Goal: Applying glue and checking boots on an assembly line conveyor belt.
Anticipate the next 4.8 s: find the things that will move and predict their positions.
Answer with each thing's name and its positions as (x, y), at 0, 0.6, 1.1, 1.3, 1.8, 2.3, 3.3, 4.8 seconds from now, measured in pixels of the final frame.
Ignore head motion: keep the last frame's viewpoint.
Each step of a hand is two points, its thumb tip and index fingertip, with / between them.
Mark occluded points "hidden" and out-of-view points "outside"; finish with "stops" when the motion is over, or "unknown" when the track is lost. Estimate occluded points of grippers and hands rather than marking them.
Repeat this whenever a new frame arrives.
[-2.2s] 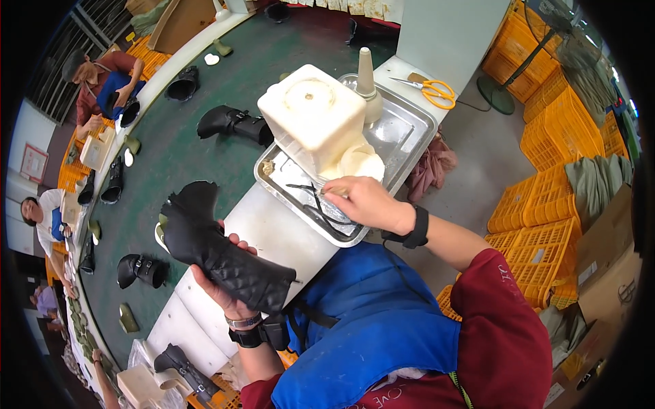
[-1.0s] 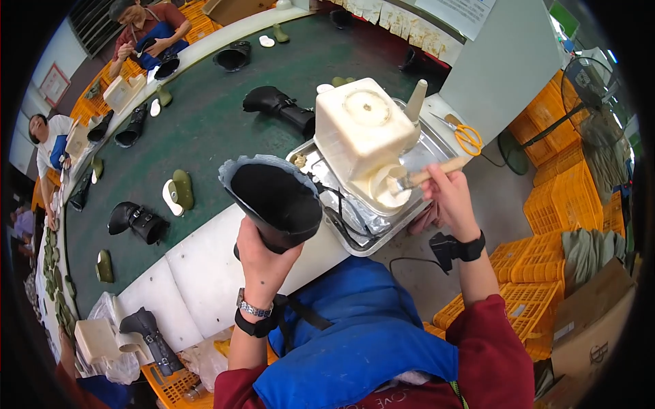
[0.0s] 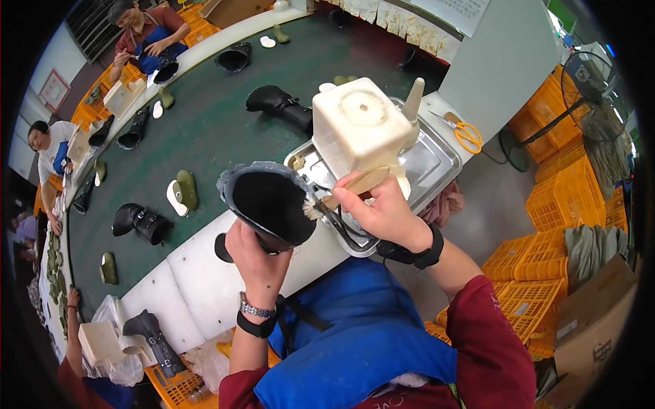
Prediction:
black quilted boot upper: (266, 208) (261, 216) (241, 225) (252, 243) (317, 281) (317, 291) (326, 301) (168, 284)
wooden-handled glue brush: (350, 190) (344, 196) (395, 158) (421, 147) (363, 193) (383, 194) (356, 208) (448, 163)
left hand: (287, 237)/(257, 210) (274, 233)/(248, 212) (245, 243)/(240, 206) (229, 257)/(256, 211) (271, 276)/(333, 273) (272, 300)/(315, 278) (277, 325)/(320, 277) (161, 296)/(127, 291)
right hand: (337, 193)/(336, 193) (330, 201)/(329, 200) (394, 152)/(385, 153) (426, 139)/(415, 139) (354, 203)/(344, 198) (369, 211)/(364, 205) (348, 224)/(345, 223) (456, 156)/(446, 158)

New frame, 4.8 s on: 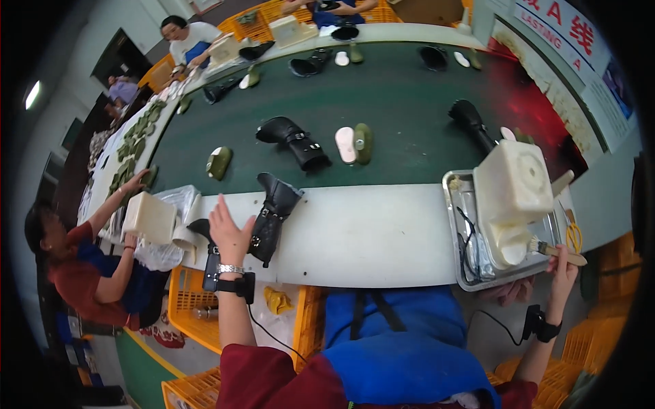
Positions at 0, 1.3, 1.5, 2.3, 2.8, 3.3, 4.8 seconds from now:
black quilted boot upper: (205, 237) (412, 232) (423, 239) (446, 284) (459, 280) (485, 271) (459, 229)
wooden-handled glue brush: (556, 253) (540, 248) (528, 247) (559, 247) (547, 259) (529, 228) (528, 239)
left hand: (253, 221)/(222, 197) (402, 252)/(404, 219) (402, 264)/(419, 230) (398, 304)/(437, 284) (414, 309)/(451, 287) (449, 301)/(478, 249) (432, 256)/(459, 219)
right hand: (564, 250)/(556, 248) (539, 245)/(534, 246) (524, 245)/(523, 249) (560, 243)/(552, 243) (536, 259)/(536, 254) (525, 229)/(526, 228) (519, 235)/(517, 234)

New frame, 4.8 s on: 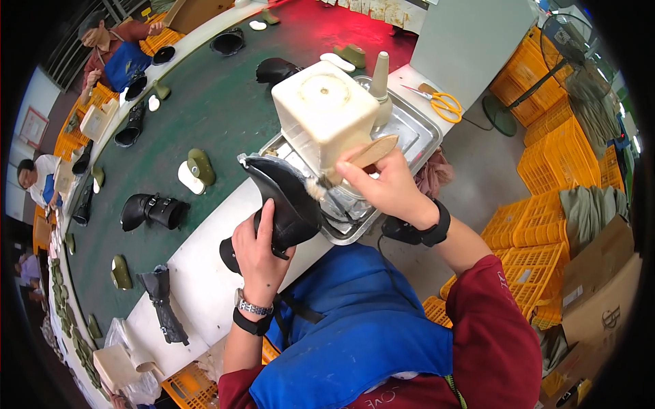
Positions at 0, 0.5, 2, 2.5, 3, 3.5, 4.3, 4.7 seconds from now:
black quilted boot upper: (278, 210) (273, 207) (247, 236) (305, 265) (322, 275) stops
wooden-handled glue brush: (355, 165) (338, 199) (401, 148) (368, 151) (344, 199) (338, 196) (327, 197) (334, 195)
left hand: (285, 244)/(270, 202) (280, 243)/(262, 204) (229, 253)/(236, 214) (265, 283)/(290, 242) (284, 284)/(309, 245) unknown
right hand: (339, 171)/(339, 170) (328, 203)/(329, 195) (397, 145)/(387, 142) (364, 154)/(354, 151) (334, 221)/(333, 213) (327, 215)/(327, 211) (320, 218)/(317, 214) (324, 211)/(325, 207)

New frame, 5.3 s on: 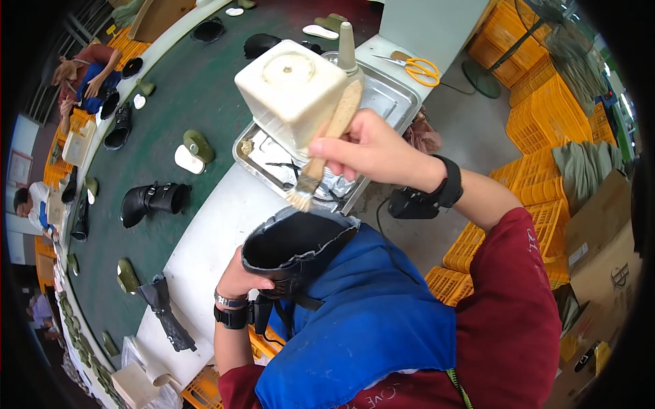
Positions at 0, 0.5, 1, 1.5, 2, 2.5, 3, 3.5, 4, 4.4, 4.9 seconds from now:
black quilted boot upper: (295, 254) (246, 238) (261, 249) (237, 218) (230, 210) (219, 218) (197, 237) (176, 259) (202, 226) (201, 222) (198, 216)
wooden-handled glue brush: (327, 143) (346, 140) (291, 209) (320, 176) (303, 244) (348, 174) (355, 136) (341, 128) stops
left hand: (273, 288)/(276, 236) (207, 255)/(244, 228) (217, 262)/(260, 239) (255, 266)/(222, 231) (253, 250)/(213, 226) (239, 254)/(207, 230) (232, 265)/(184, 254) (210, 279)/(172, 273) (223, 259)/(199, 249) (227, 261)/(191, 249) (241, 259)/(206, 248)
right hand: (314, 153)/(319, 165) (330, 143)/(327, 140) (311, 205)/(269, 182) (310, 192)/(281, 153) (293, 255)/(260, 216) (326, 167)/(311, 155) (340, 133)/(350, 130) (382, 125)/(354, 121) (282, 211)/(256, 203) (252, 233)/(235, 226) (248, 271)/(221, 238)

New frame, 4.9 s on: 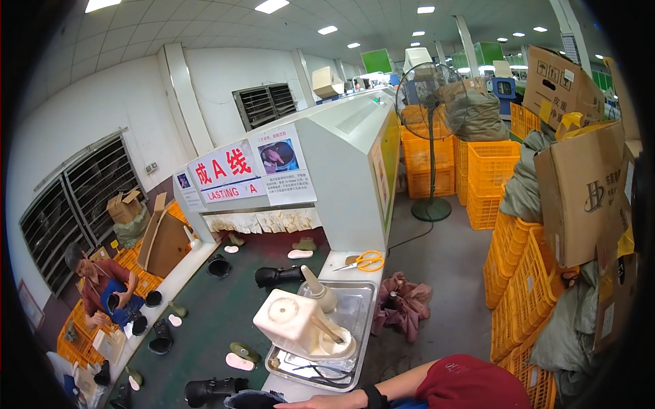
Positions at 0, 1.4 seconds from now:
right hand: outside/(274, 407) (300, 401)/(311, 407)

